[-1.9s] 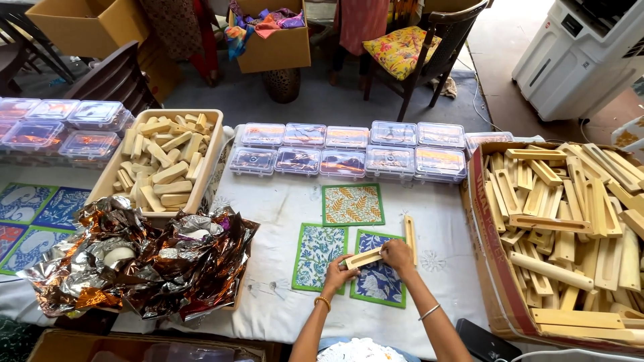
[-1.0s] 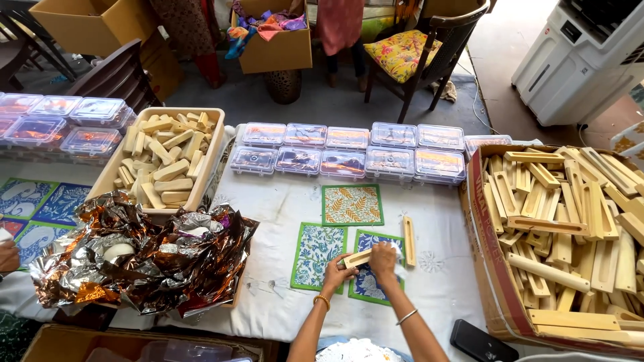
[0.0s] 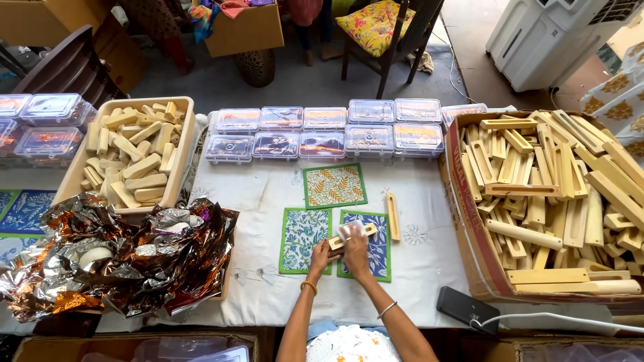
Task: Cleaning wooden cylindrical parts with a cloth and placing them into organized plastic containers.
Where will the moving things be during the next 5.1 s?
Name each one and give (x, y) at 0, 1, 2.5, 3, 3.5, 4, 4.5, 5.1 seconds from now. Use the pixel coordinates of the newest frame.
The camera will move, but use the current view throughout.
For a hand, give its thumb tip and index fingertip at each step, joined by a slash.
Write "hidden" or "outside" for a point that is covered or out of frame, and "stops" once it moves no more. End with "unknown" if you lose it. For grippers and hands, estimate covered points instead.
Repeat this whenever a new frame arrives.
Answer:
white cloth: (352, 231) (339, 240) (339, 237) (336, 235) (360, 224) (362, 223) (334, 238) (362, 226)
left hand: (327, 235)/(336, 237) (325, 233)/(335, 243) (324, 233)/(331, 236) (321, 231)/(333, 236) (321, 232)/(333, 234) (323, 232)/(333, 234) (322, 230)/(333, 238) (339, 243)/(337, 236)
right hand: (346, 242)/(341, 226) (329, 258)/(328, 237) (331, 255)/(329, 233) (327, 249)/(329, 228) (341, 233)/(348, 215) (348, 239)/(350, 218) (327, 258)/(325, 236) (350, 234)/(351, 222)

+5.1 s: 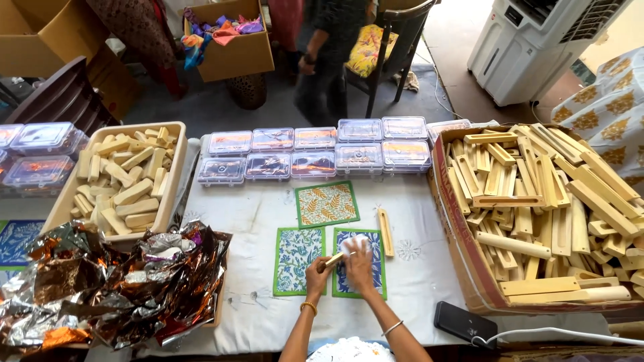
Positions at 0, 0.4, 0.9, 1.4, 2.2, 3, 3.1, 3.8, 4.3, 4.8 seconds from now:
white cloth: (355, 245) (351, 244) (334, 255) (359, 245) (360, 242) (360, 243) (361, 243) (344, 249) (325, 256) (351, 240)
left hand: (333, 263)/(331, 256) (334, 261)/(327, 259) (331, 259)/(325, 258) (330, 262)/(324, 256) (321, 255)/(330, 253) (315, 253)/(333, 252) (314, 253)/(332, 253) (311, 254)/(330, 252) (308, 254)/(328, 250) (329, 262)/(330, 252)
right hand: (344, 254)/(344, 241) (345, 256)/(339, 244) (329, 265)/(323, 253) (348, 253)/(345, 242) (351, 251)/(347, 240) (358, 254)/(351, 238) (358, 251)/(354, 237) (345, 262)/(330, 247) (325, 272)/(316, 254) (352, 251)/(342, 238)

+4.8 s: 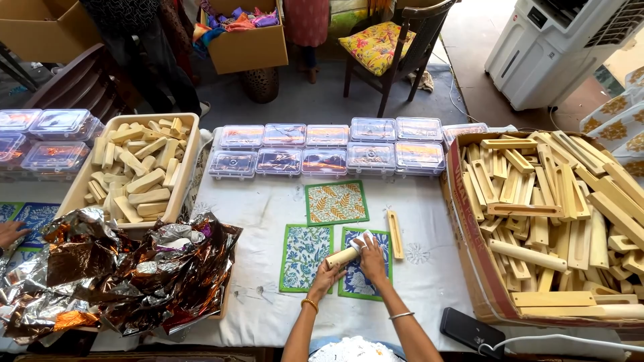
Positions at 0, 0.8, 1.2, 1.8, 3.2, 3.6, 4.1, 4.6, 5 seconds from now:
white cloth: (362, 240) (363, 239) (329, 254) (343, 246) (360, 239) (344, 253) (364, 240) (352, 244) (340, 248)
left hand: (340, 261)/(341, 251) (334, 258)/(341, 253) (319, 252)/(335, 250) (320, 252)/(338, 251) (329, 254)/(339, 252) (338, 259)/(342, 252) stops
right hand: (362, 252)/(354, 238) (361, 250)/(356, 236) (332, 273)/(322, 255) (337, 269)/(332, 245) (354, 252)/(349, 237) (346, 272)/(335, 253) (353, 249)/(353, 235) (348, 256)/(339, 240) (338, 260)/(330, 246)

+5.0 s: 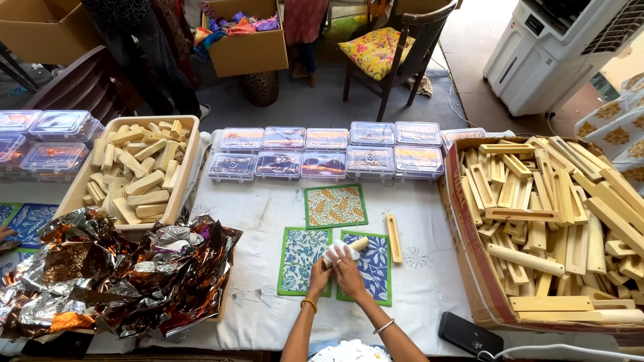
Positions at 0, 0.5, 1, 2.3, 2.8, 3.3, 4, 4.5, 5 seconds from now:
white cloth: (339, 251) (370, 249) (342, 257) (334, 262) (335, 263) (358, 252) (363, 251) (352, 256) (333, 262)
right hand: (337, 263)/(329, 249) (367, 257)/(360, 246) (348, 258)/(342, 255) (335, 261)/(336, 257) (340, 261)/(340, 257) (358, 253)/(360, 249) (362, 252)/(364, 249) (351, 256)/(353, 253) (338, 261)/(339, 258)

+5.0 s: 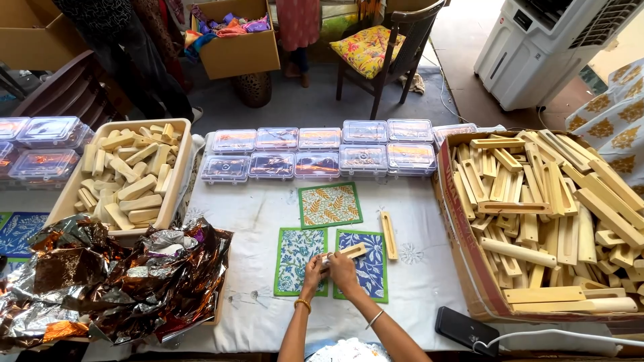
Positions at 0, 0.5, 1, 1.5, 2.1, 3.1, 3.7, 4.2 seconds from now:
white cloth: (326, 261) (365, 239) (336, 254) (352, 245) (358, 243) (336, 249) (356, 236) (349, 243)
left hand: (320, 254)/(329, 252) (322, 251)/(332, 251) (317, 249)/(325, 247) (315, 249)/(326, 246) (314, 249)/(326, 248) (313, 247)/(324, 246) (331, 257)/(329, 245) (334, 258)/(324, 242)
right hand: (331, 261)/(332, 257) (361, 243)/(362, 240) (328, 266)/(325, 246) (330, 258)/(342, 236) (339, 255)/(347, 235) (322, 264)/(330, 241) (350, 241)/(351, 233) (342, 256)/(337, 241)

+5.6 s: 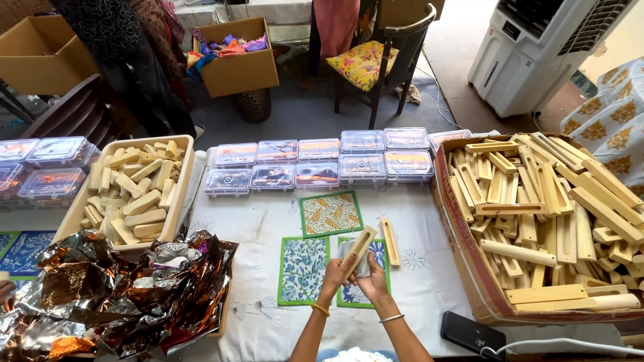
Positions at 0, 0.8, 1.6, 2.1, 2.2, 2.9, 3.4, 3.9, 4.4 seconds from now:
slotted wooden piece: (356, 252) (342, 242) (345, 248) (352, 250) (350, 250) (352, 253) (367, 273) (365, 266) (364, 274)
white cloth: (354, 258) (370, 266) (373, 268) (364, 287) (367, 277) (357, 252) (384, 255) (386, 250) (390, 255)
left hand: (355, 254)/(356, 273) (356, 261)/(350, 248) (367, 274)/(359, 245) (368, 276)/(361, 268) (367, 273)/(360, 264) (354, 258)/(357, 276) (366, 270)/(363, 292) (359, 272)/(352, 290) (355, 274)/(351, 292)
right hand: (374, 251)/(358, 252) (364, 261)/(368, 253) (377, 258)/(382, 253) (365, 269)/(370, 244) (360, 280)/(360, 254) (385, 249)/(358, 247) (380, 239)/(375, 243) (386, 231)/(381, 239) (387, 237)/(384, 249)

